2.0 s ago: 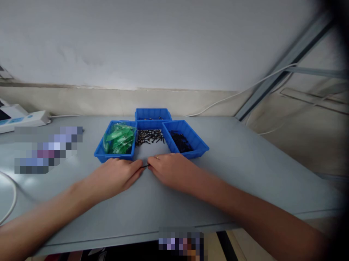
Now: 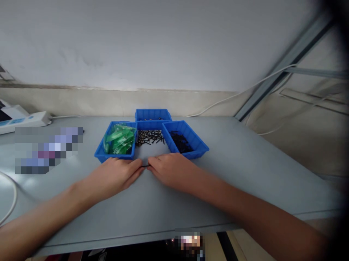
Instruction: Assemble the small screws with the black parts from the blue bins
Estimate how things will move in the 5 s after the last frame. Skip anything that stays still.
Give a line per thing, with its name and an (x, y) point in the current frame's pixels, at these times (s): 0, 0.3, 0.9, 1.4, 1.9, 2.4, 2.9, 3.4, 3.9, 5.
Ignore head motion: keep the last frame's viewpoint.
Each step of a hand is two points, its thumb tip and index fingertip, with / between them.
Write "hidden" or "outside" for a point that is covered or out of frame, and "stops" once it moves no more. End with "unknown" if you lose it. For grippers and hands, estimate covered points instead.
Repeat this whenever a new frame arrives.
right hand: (152, 167)/(154, 169) (153, 169)/(153, 171) (147, 172)/(152, 172) (149, 174)/(153, 175) (149, 172)/(152, 174) (152, 166)/(154, 169) (150, 171)/(151, 174) (149, 171)/(153, 172) (146, 174)/(151, 174) (151, 172)/(152, 174)

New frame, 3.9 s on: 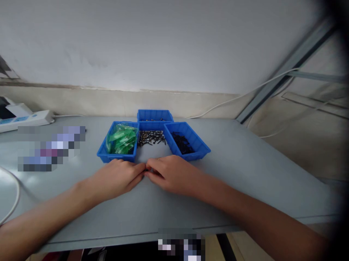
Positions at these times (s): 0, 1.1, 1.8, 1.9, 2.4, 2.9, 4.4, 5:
right hand: (148, 174)/(153, 174) (153, 172)/(154, 174) (154, 170)/(155, 174) (154, 170)/(156, 172) (152, 168)/(155, 168) (153, 166)/(154, 168) (151, 170)/(156, 171) (154, 169)/(156, 170)

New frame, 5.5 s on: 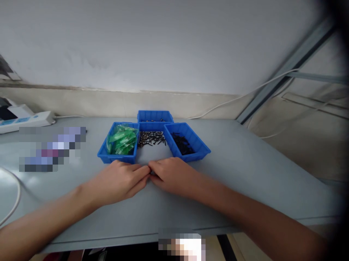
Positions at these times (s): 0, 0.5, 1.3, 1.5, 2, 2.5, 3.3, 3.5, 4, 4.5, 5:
small black screw: (151, 173) (149, 169) (149, 167) (150, 171) (148, 166) (148, 164) (147, 164) (148, 169) (146, 165) (147, 164) hidden
left hand: (146, 179)/(143, 180) (144, 174)/(140, 177) (143, 173)/(137, 177) (145, 174)/(142, 177) (144, 171)/(138, 175) (144, 170)/(138, 173) (142, 169)/(137, 173) (145, 171)/(138, 174) (143, 170)/(137, 174) (143, 170)/(140, 171) (144, 177)/(141, 179)
right hand: (153, 174)/(154, 174) (152, 171)/(155, 169) (155, 170)/(155, 169) (154, 174)/(154, 173) (155, 168)/(156, 169) (152, 164)/(155, 168) (153, 166)/(155, 169) (153, 169)/(151, 173) (153, 167)/(154, 168) (152, 164)/(150, 166) (170, 136)/(172, 134)

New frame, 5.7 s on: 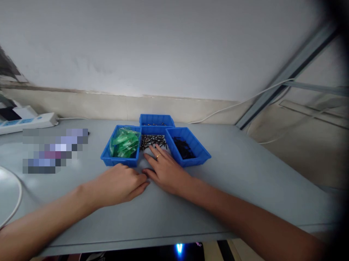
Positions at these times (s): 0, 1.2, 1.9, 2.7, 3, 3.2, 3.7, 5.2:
small black screw: hidden (153, 152) (144, 164) (147, 158) (149, 153) stops
left hand: (146, 184)/(139, 188) (147, 183)/(139, 187) (146, 177)/(140, 180) (146, 177)/(144, 169) (147, 177)/(146, 166) (148, 177)/(146, 167) (149, 178)/(149, 172) (146, 175)/(141, 176)
right hand: (146, 171)/(145, 155) (148, 172)/(149, 166) (160, 171)/(156, 172) (156, 175)/(152, 176) (152, 174)/(149, 168) (150, 175)/(147, 164) (152, 174)/(149, 157) (153, 172)/(153, 173)

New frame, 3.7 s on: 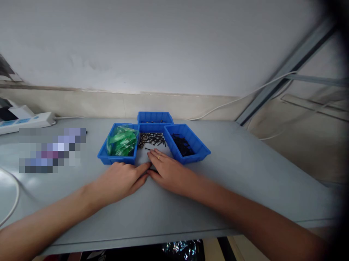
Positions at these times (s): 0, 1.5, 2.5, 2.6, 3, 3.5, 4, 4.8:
small black screw: (152, 170) (148, 169) (148, 168) (150, 170) (149, 169) (147, 171) (147, 164) (147, 172)
left hand: (147, 175)/(148, 169) (144, 172)/(140, 173) (146, 173)/(140, 176) (148, 174)/(141, 176) (147, 174)/(142, 175) (145, 174)/(137, 177) (144, 171)/(139, 173) (143, 175)/(142, 174)
right hand: (150, 171)/(147, 155) (151, 169)/(152, 170) (154, 171)/(154, 172) (154, 172)/(153, 173) (156, 171)/(155, 173) (150, 172)/(154, 173) (152, 164)/(153, 167) (152, 175)/(154, 174)

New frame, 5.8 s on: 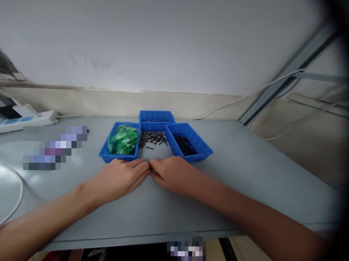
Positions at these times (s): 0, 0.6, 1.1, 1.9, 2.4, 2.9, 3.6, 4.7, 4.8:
left hand: (148, 173)/(144, 174) (146, 174)/(142, 177) (144, 173)/(138, 177) (145, 174)/(139, 179) (143, 172)/(142, 180) unknown

